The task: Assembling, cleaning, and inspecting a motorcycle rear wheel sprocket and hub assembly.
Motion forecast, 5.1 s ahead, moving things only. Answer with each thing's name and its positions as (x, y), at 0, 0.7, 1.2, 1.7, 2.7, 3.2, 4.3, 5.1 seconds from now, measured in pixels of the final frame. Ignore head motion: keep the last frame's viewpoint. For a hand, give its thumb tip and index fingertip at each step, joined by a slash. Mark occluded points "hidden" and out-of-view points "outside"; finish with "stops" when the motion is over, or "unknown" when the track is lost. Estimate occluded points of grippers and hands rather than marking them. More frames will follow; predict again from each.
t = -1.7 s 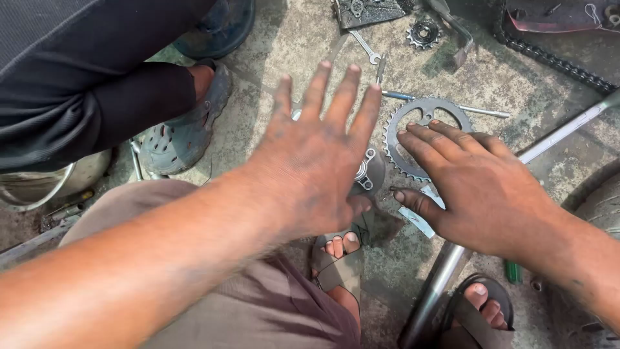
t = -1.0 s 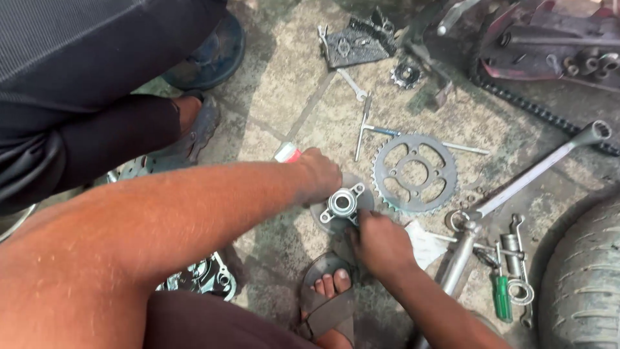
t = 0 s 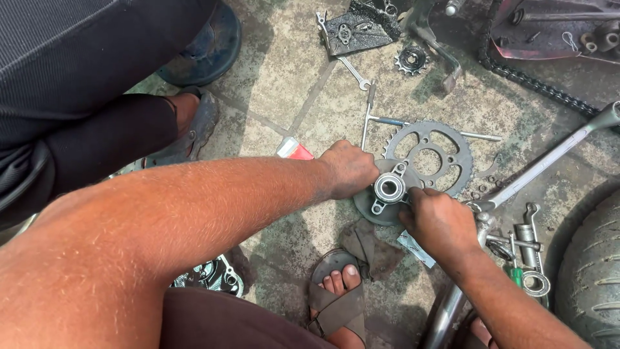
metal sprocket hub with bearing: (388, 189) (391, 185) (390, 182) (394, 183) (393, 184) (385, 182) (380, 177) (377, 182)
left hand: (354, 183)/(357, 178) (354, 182)/(358, 176) (350, 181)/(362, 172) (353, 185)/(363, 170) (342, 199)/(370, 169) (341, 193)/(366, 167) (340, 185)/(356, 170) (342, 184)/(341, 176)
right hand: (403, 216)/(415, 205) (408, 201)/(409, 198) (407, 195)/(411, 196) (412, 197)/(412, 195) (414, 201)/(412, 190) (407, 199)/(403, 187) (438, 216)/(448, 206) (458, 267)/(478, 240)

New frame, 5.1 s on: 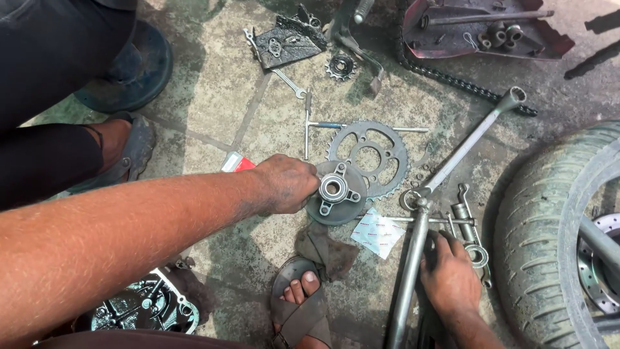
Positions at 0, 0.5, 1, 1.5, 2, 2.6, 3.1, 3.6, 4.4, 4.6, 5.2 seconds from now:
black ring-shaped oil seal: (430, 248) (434, 253) (424, 260) (447, 222) (392, 241) (371, 229) (375, 231) (395, 257) (416, 193) (440, 177) (433, 191)
dirty brown rag: (327, 252) (327, 252) (327, 252) (327, 252) (327, 252) (327, 252) (327, 252) (341, 262) (431, 203) (450, 205) (462, 231)
green-handled screwdriver: (466, 253) (466, 253) (466, 253) (466, 253) (466, 253) (466, 253) (466, 253) (466, 253) (466, 253) (466, 253) (464, 271)
pale blue plastic wrapper: (377, 233) (377, 233) (377, 233) (377, 233) (377, 233) (377, 233) (363, 223) (385, 224) stops
left hand: (298, 197)/(296, 188) (299, 200)/(295, 192) (297, 207)/(300, 199) (305, 205)/(304, 197) (299, 204)/(300, 199) (296, 204)/(294, 198) (300, 197)/(302, 191) (318, 263)/(321, 254) (367, 209)/(372, 210) (436, 213)/(432, 152) (447, 211)/(429, 167)
right hand: (420, 261)/(434, 232) (422, 263)/(442, 239) (416, 285)/(419, 254) (440, 225)/(452, 215) (375, 246)/(379, 230) (366, 244)/(376, 224) (372, 246)/(376, 222) (410, 253)/(416, 239) (451, 181)/(443, 157) (473, 167)/(460, 150) (456, 259)/(479, 256)

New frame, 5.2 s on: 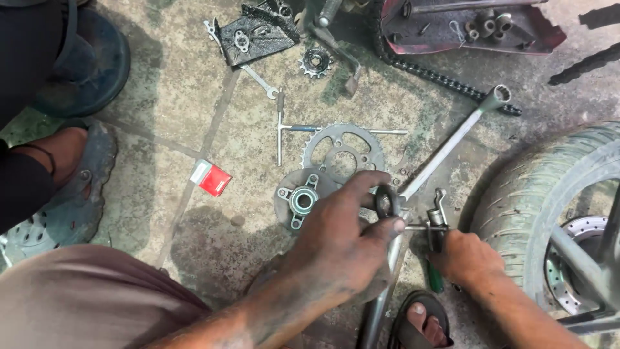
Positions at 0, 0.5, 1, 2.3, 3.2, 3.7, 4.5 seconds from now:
black ring-shaped oil seal: (386, 205) (383, 192) (359, 173) (362, 194) (315, 137) (332, 141) (368, 167)
dirty brown rag: (376, 283) (361, 271) (339, 248) (335, 250) (336, 216) (346, 224) (366, 252)
green-handled screwdriver: (434, 267) (443, 211) (394, 170) (387, 211) (508, 225) (546, 216) (428, 176)
left hand: (396, 229)/(385, 176) (385, 217)/(390, 173) (351, 188)/(364, 145) (351, 214)/(371, 172) (324, 155)/(311, 120) (347, 162)/(332, 125) (361, 181)/(370, 131)
right hand: (428, 253)/(452, 249) (427, 207)/(451, 176) (425, 207)/(401, 157) (414, 229)/(408, 218) (515, 234)/(512, 224) (562, 236)/(564, 221) (453, 209)/(439, 166)

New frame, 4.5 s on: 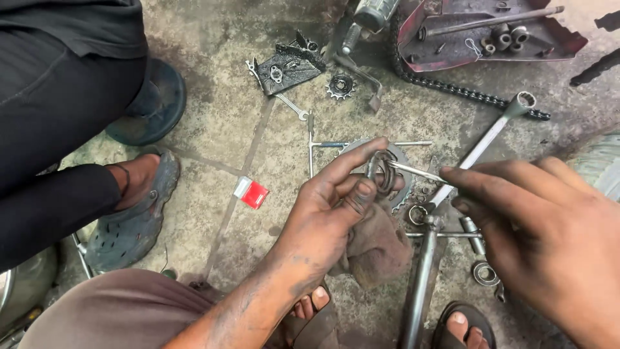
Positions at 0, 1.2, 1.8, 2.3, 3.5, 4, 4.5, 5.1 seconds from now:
black ring-shaped oil seal: (381, 173) (388, 187) (387, 198) (389, 207) (382, 187) (423, 195) (402, 195) (403, 178)
dirty brown rag: (376, 247) (374, 257) (367, 262) (368, 267) (373, 255) (411, 286) (393, 282) (397, 259)
green-handled screwdriver: (436, 178) (436, 188) (466, 208) (443, 218) (619, 198) outside outside hidden
left hand: (373, 185)/(383, 140) (384, 198)/(395, 158) (379, 193)/(400, 179) (377, 193)/(397, 204) (381, 194)/(388, 171) (425, 206)/(425, 185) (407, 206)/(404, 187) (402, 201)/(404, 166)
right hand: (468, 212)/(450, 170) (464, 213)/(450, 182) (488, 248)/(439, 197) (493, 288)/(444, 213) (605, 214)/(598, 187) outside outside (492, 258)/(504, 246)

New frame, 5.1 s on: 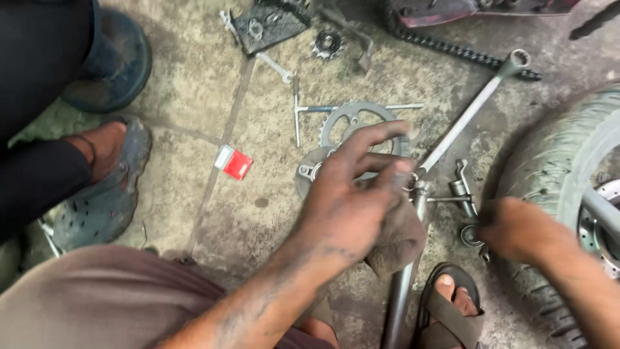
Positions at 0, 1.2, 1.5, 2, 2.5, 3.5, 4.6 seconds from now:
black ring-shaped oil seal: (402, 147) (335, 123) (381, 143) (390, 166) (393, 172) (391, 146) (420, 177)
dirty brown rag: (395, 236) (401, 193) (473, 158) (403, 164) (408, 172) (459, 149) (424, 205)
left hand: (403, 172)/(402, 134) (345, 146)/(326, 96) (379, 164)/(379, 110) (385, 170)/(402, 145) (389, 172)/(404, 148) (390, 168)/(395, 122) (418, 200)/(431, 152)
right hand: (476, 229)/(486, 217) (449, 191)/(434, 200) (510, 149)/(488, 152) (430, 195)/(412, 164) (432, 196)/(412, 167) (499, 143)/(475, 144) (430, 193)/(445, 145)

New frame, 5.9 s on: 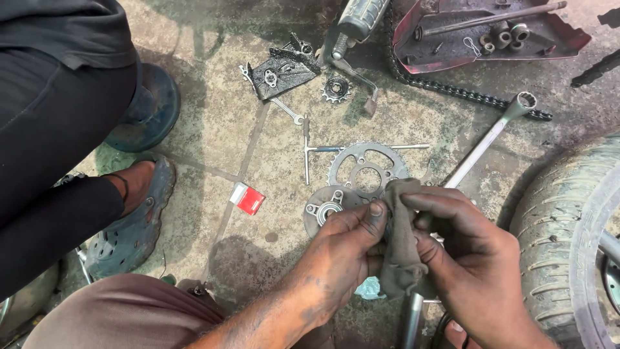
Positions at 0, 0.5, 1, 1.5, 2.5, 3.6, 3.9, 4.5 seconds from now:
black ring-shaped oil seal: (387, 215) (388, 216) (387, 216) (388, 199) (379, 194) (387, 213) (388, 219) (399, 215)
dirty brown rag: (402, 238) (400, 247) (396, 229) (411, 246) (382, 223) (411, 211) (410, 197) (424, 199)
left hand: (378, 207)/(406, 222) (374, 198)/(402, 207) (381, 202)/(399, 198) (385, 224)/(392, 178) (377, 210)/(384, 181) (404, 237)/(401, 172) (409, 244)/(402, 183) (411, 242)/(407, 186)
right hand: (409, 237)/(405, 203) (414, 258)/(415, 235) (404, 230)/(410, 212) (431, 226)/(434, 210) (397, 239)/(404, 217) (411, 209)/(411, 190) (405, 203)/(412, 191) (416, 212)/(420, 191)

